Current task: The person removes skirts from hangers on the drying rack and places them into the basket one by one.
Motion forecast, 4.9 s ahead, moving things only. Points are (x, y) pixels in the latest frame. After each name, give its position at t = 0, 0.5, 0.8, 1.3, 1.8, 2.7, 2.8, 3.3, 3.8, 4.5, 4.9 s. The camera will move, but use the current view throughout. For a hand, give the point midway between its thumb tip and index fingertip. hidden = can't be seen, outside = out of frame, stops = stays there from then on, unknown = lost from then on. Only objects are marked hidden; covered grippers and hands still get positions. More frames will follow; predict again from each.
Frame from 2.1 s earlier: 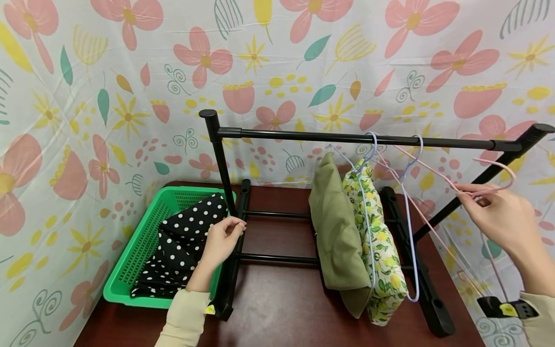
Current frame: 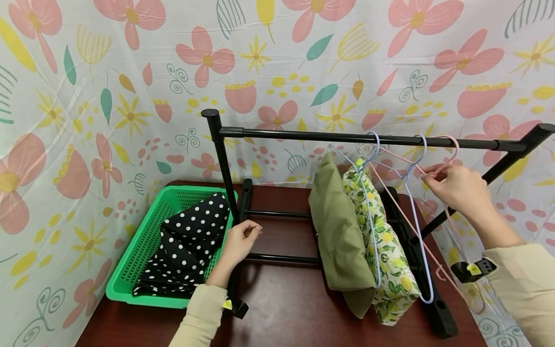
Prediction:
light blue hanger: (360, 173) (360, 173) (360, 173) (360, 173) (360, 173) (361, 173) (361, 172) (361, 173) (360, 172) (358, 165) (354, 162)
left hand: (270, 229) (270, 229) (271, 228) (276, 223) (280, 223) (287, 225) stops
right hand: (437, 181) (445, 175) (448, 176) (420, 171) (391, 169) (367, 178) (367, 178) (366, 177) (364, 172) (366, 169) (368, 169)

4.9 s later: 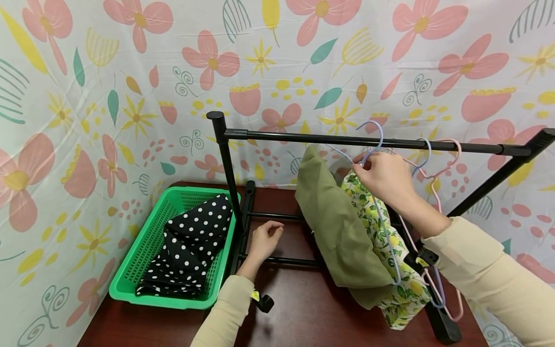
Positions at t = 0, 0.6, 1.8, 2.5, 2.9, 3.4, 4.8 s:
light blue hanger: (357, 165) (346, 163) (329, 160) (334, 160) (339, 159) (346, 160) (346, 167)
olive green skirt: (338, 229) (329, 226) (314, 222) (312, 222) (308, 221) (309, 221) (299, 215)
left hand: (292, 227) (294, 223) (298, 223) (293, 224) (287, 222) (284, 222) (271, 205)
right hand: (372, 171) (359, 169) (333, 160) (337, 164) (343, 159) (351, 162) (352, 171)

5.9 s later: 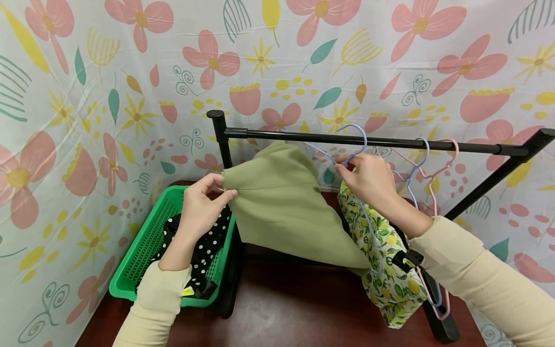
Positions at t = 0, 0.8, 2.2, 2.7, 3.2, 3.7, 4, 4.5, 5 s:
light blue hanger: (341, 166) (338, 168) (338, 168) (340, 168) (346, 163) (353, 159) (355, 160) (358, 162) (364, 165)
olive green skirt: (286, 207) (272, 200) (249, 186) (224, 192) (173, 205) (161, 198) (153, 197) (163, 207) (179, 216)
left hand: (243, 188) (214, 181) (179, 156) (152, 149) (124, 149) (97, 141) (92, 136) (118, 149) (153, 169)
right hand: (355, 173) (346, 174) (347, 175) (347, 176) (353, 169) (361, 167) (364, 168) (365, 170) (375, 173)

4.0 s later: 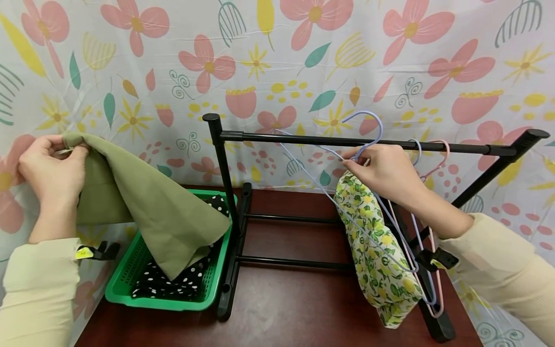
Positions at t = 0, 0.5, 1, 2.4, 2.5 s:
light blue hanger: (349, 161) (352, 164) (358, 166) (417, 163) (423, 165)
olive green skirt: (149, 200) (160, 210) (175, 219) (194, 227) (194, 227)
left hand: (88, 140) (114, 152) (149, 172) (203, 231) (205, 232)
right hand: (358, 169) (359, 171) (368, 174) (422, 164) (428, 164)

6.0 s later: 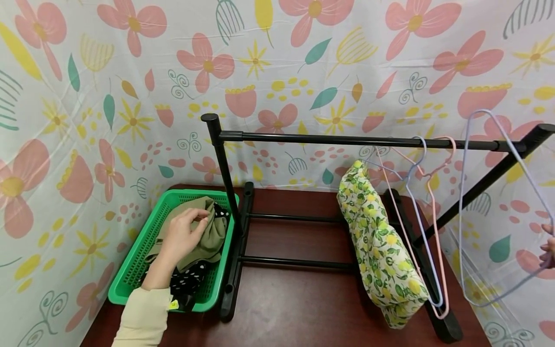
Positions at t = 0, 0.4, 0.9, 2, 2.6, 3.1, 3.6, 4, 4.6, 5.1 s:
light blue hanger: hidden (527, 243) (515, 256) (501, 238) (494, 216) (483, 199) (471, 185) (459, 174) (451, 173) (442, 175)
left hand: (218, 217) (224, 217) (224, 219) (226, 218) (231, 219) (237, 222) (245, 223) (248, 224) (252, 221) (257, 218)

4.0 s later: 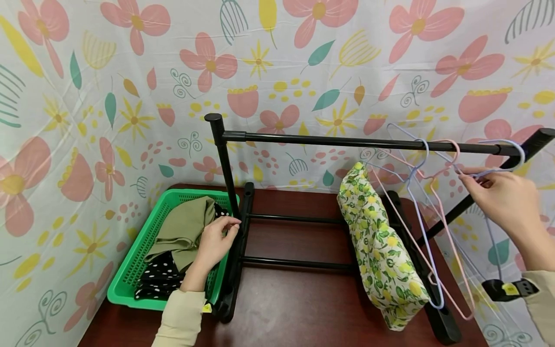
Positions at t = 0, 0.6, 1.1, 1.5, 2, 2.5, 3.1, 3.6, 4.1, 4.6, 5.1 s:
light blue hanger: (461, 177) (453, 176) (445, 177) (442, 179) (444, 180) (450, 179) stops
left hand: (249, 224) (253, 221) (258, 219) (260, 218) (263, 218) (262, 217) (266, 214) (270, 213) (273, 213) (276, 216) (279, 218)
right hand: (480, 186) (469, 178) (460, 186) (460, 188) (454, 187) (468, 180) (459, 179) (426, 177) (414, 183) (418, 188) (413, 188)

